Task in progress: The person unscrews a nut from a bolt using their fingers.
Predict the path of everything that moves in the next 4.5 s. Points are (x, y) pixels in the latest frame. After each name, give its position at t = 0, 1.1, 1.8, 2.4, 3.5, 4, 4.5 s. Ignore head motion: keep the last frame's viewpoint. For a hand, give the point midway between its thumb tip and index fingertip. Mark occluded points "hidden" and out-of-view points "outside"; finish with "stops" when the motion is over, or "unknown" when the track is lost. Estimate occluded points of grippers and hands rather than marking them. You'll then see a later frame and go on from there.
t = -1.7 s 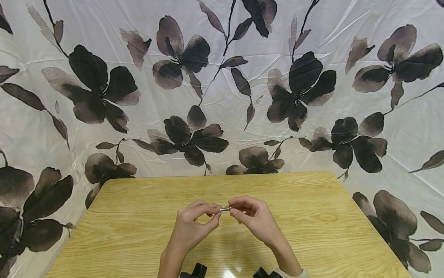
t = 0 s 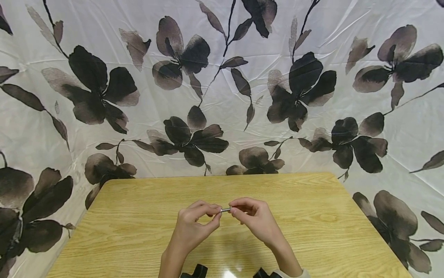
small silver bolt: (225, 210) (224, 211) (224, 209) (225, 211) (222, 218) (221, 230) (223, 237)
small silver nut: (230, 209) (231, 210) (230, 208) (231, 210) (231, 216) (234, 227) (234, 234)
left hand: (215, 212) (213, 213) (214, 212) (214, 213) (211, 222) (211, 232) (213, 238)
right hand: (223, 206) (223, 208) (225, 209) (224, 209) (223, 213) (226, 226) (226, 234)

